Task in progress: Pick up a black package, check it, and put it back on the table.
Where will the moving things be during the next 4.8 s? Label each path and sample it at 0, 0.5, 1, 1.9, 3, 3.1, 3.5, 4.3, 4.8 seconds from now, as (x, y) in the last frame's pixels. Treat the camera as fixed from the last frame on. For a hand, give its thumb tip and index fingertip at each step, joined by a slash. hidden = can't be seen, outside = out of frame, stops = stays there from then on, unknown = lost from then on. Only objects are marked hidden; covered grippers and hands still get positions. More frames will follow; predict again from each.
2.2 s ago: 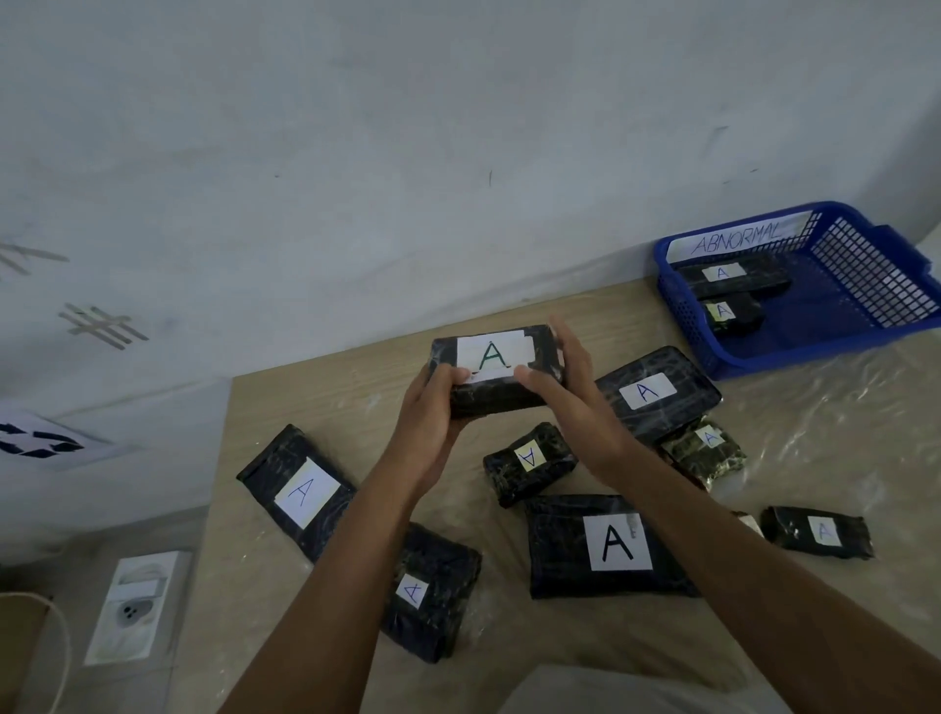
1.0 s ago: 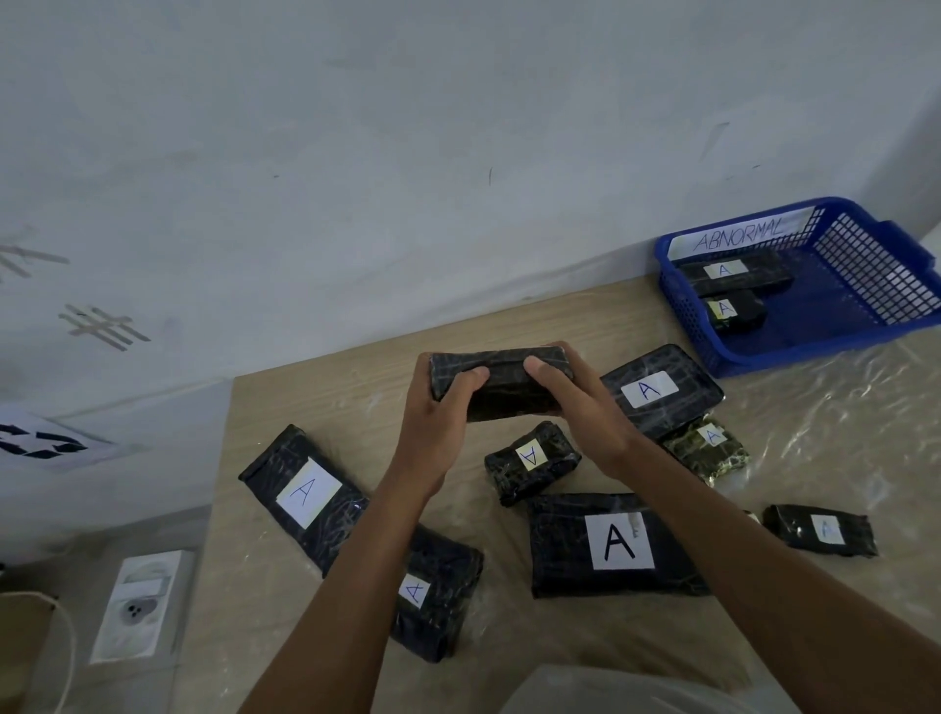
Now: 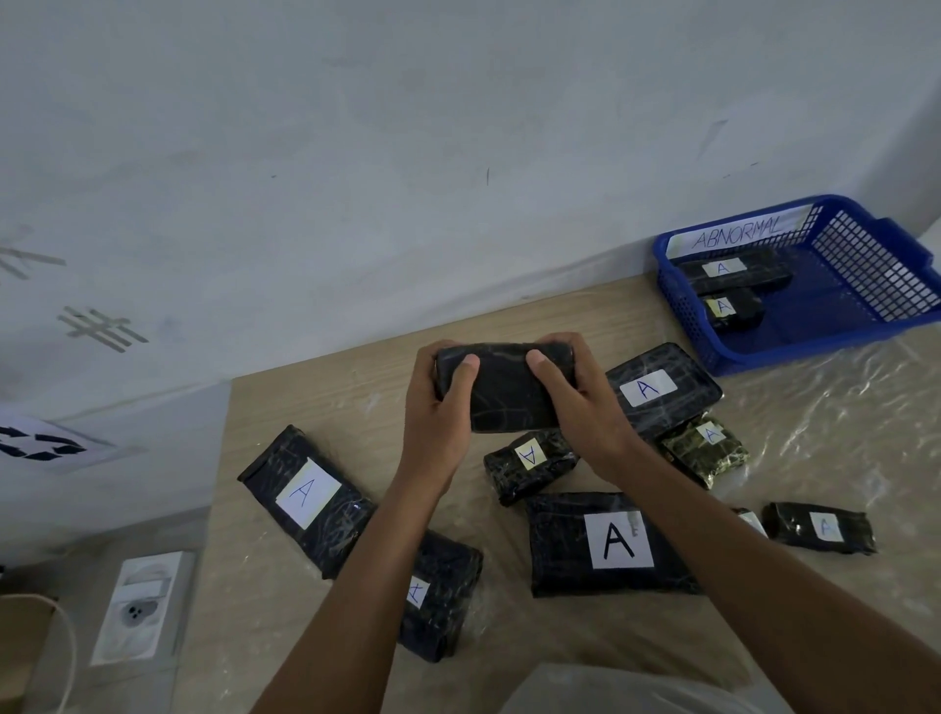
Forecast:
small black box package with green A label: (503, 386) (499, 381) (500, 380) (503, 372) (526, 362) (519, 372) (511, 378) (501, 373) (507, 360)
left hand: (465, 357)/(468, 351) (475, 377)/(462, 356) (476, 381)/(481, 374) (484, 365)/(472, 366) (518, 319)/(520, 343) (501, 332)/(510, 356) (493, 339)/(498, 363) (450, 302)/(517, 331) (473, 364)/(479, 323)
right hand: (534, 354)/(530, 353) (517, 369)/(524, 345) (515, 385)/(543, 314) (522, 356)/(529, 359) (540, 328)/(536, 334) (537, 332)/(528, 331) (526, 344)/(516, 348) (527, 358)/(532, 315) (538, 334)/(525, 312)

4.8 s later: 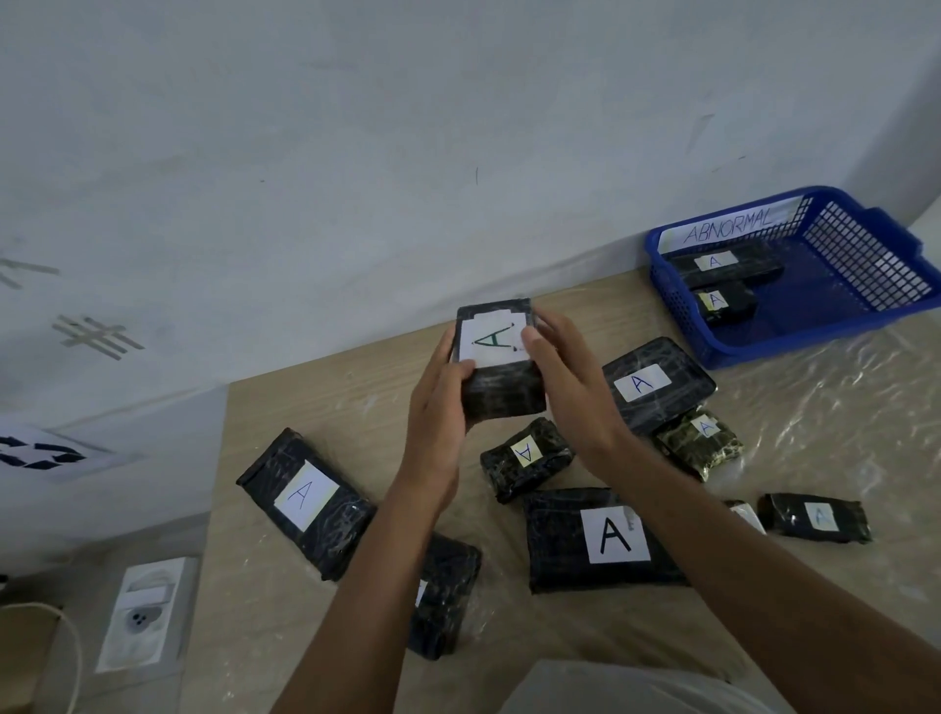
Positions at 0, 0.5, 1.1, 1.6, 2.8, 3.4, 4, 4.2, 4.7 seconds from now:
small black box package with green A label: (498, 358) (531, 364) (497, 361) (492, 359) (430, 406) (416, 353) (420, 342) stops
left hand: (464, 362)/(470, 322) (511, 322)/(515, 334) (472, 350)/(475, 363) (475, 352)/(476, 356) (392, 394)/(401, 388) (366, 371)/(357, 354) (378, 374)/(367, 355) (376, 371)/(365, 352) (493, 355)/(482, 332)
right hand: (528, 331)/(515, 309) (540, 337)/(528, 342) (501, 347)/(505, 328) (505, 354)/(492, 352) (452, 375)/(449, 378) (435, 339)/(449, 321) (426, 364)/(454, 317) (425, 358)/(448, 313) (541, 358)/(545, 327)

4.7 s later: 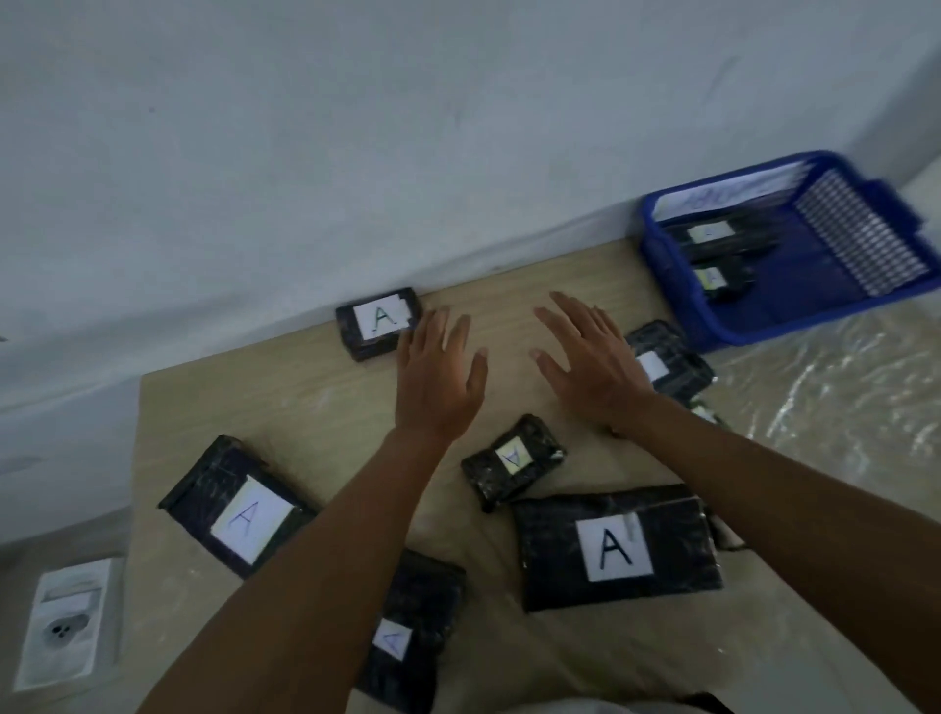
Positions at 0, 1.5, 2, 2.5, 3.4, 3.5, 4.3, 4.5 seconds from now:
rounded black box package with blue A label: (666, 364) (620, 347) (592, 390) (581, 360) (604, 308) (608, 305) (622, 336) (625, 333)
left hand: (478, 350)/(462, 319) (588, 338)/(571, 303) (532, 335)/(530, 342) (537, 336)/(517, 330) (567, 346)/(549, 311) (580, 344)/(556, 307) (593, 338)/(527, 298) (587, 327)/(510, 310)
right hand: (535, 353)/(537, 314) (651, 317)/(647, 297) (629, 333)/(625, 330) (634, 361)/(635, 313) (654, 342)/(651, 287) (649, 347)/(657, 289) (692, 322)/(671, 291) (697, 314)/(695, 300)

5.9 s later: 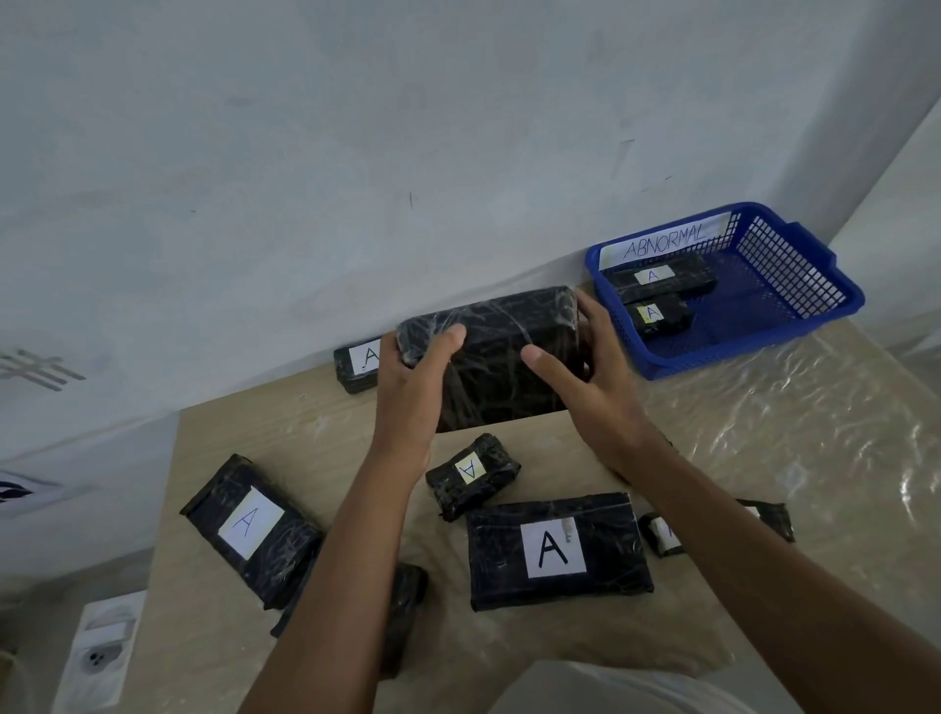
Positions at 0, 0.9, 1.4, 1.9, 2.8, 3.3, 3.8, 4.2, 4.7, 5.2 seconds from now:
rounded black box package with blue A label: (491, 356) (500, 340) (491, 331) (492, 346) (494, 345) (490, 344) (493, 339) (529, 323) (525, 322) (517, 323)
left hand: (466, 323)/(445, 318) (470, 336)/(447, 314) (468, 342)/(421, 300) (467, 350)/(451, 333) (446, 331)/(438, 321) (461, 343)/(436, 338) (465, 345)/(442, 338) (464, 325)/(462, 318) (505, 297)/(506, 303) (496, 313)/(494, 307)
right hand: (528, 347)/(553, 295) (543, 326)/(558, 293) (521, 324)/(558, 265) (512, 353)/(565, 272) (535, 322)/(535, 319) (524, 337)/(529, 312) (556, 315)/(542, 301) (599, 276)/(559, 285) (550, 298)/(544, 294) (535, 323)/(532, 297)

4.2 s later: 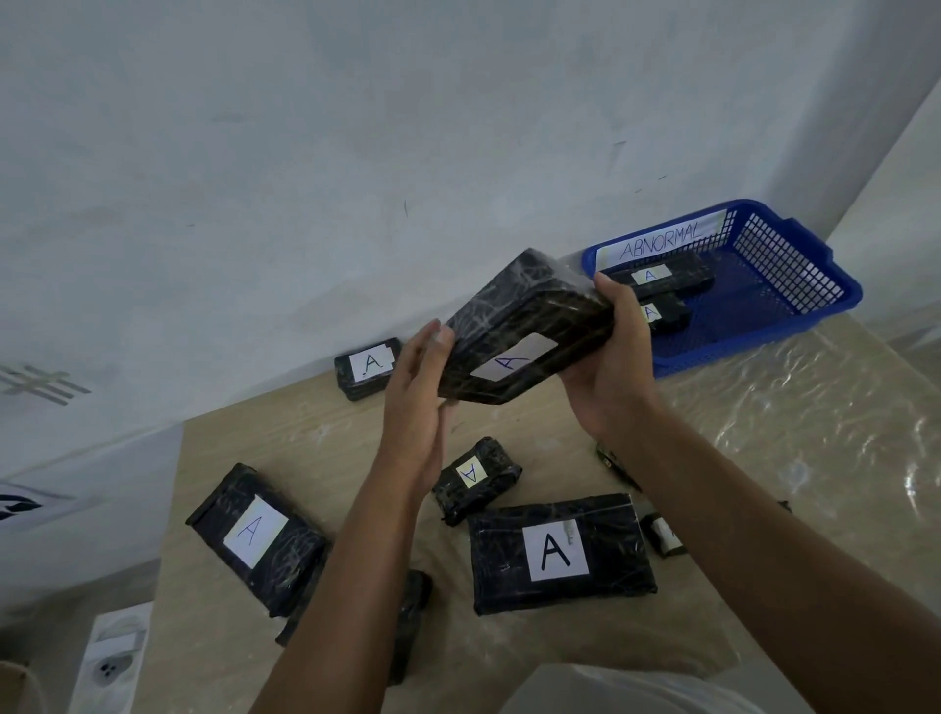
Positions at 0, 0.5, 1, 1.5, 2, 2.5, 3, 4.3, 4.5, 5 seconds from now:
rounded black box package with blue A label: (522, 327) (516, 327) (509, 328) (522, 327) (530, 352) (512, 352) (480, 338) (486, 348) (486, 338) (467, 373)
left hand: (457, 331)/(456, 323) (496, 303)/(498, 308) (487, 319)/(486, 313) (513, 336)/(502, 319) (492, 323)/(488, 304) (504, 357)/(476, 301) (448, 312)/(453, 332) (473, 329)/(455, 323) (468, 317)/(448, 308) (417, 360)/(438, 356)
right hand: (590, 279)/(551, 289) (541, 302)/(535, 298) (527, 327)/(523, 301) (538, 332)/(536, 302) (547, 288)/(556, 270) (537, 320)/(521, 322) (516, 307)/(504, 309) (505, 340)/(508, 314) (498, 348)/(518, 326) (519, 311)/(502, 332)

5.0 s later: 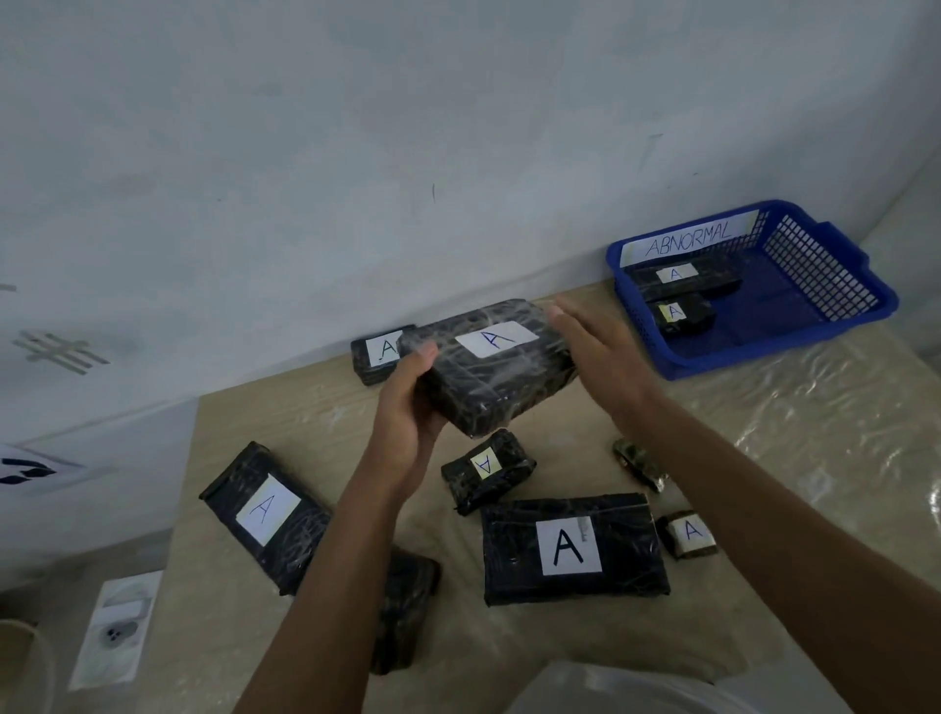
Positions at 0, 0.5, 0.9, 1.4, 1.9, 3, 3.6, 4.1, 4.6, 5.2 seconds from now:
rounded black box package with blue A label: (493, 364) (508, 365) (478, 333) (469, 339) (463, 324) (463, 324) (463, 324) (463, 324) (463, 324) hidden
long flat black package with thin blue A label: (269, 514) (269, 514) (269, 514) (269, 514) (269, 514) (289, 518) (285, 488) (346, 402) (436, 365) (470, 350)
left hand: (447, 347)/(467, 345) (418, 362)/(407, 346) (414, 353)/(407, 341) (409, 362)/(408, 341) (379, 365)/(368, 342) (275, 479)/(257, 465) (254, 458)/(230, 456) (301, 385)/(293, 386) (378, 331)/(376, 353) (431, 348)/(424, 351)
right hand: (551, 303)/(531, 324) (548, 335)/(545, 333) (507, 306)/(516, 293) (497, 315)/(508, 302) (447, 328)/(462, 296) (276, 547)/(318, 492) (291, 519)/(311, 462) (368, 362)/(394, 361) (476, 325)/(488, 324) (517, 338)/(531, 320)

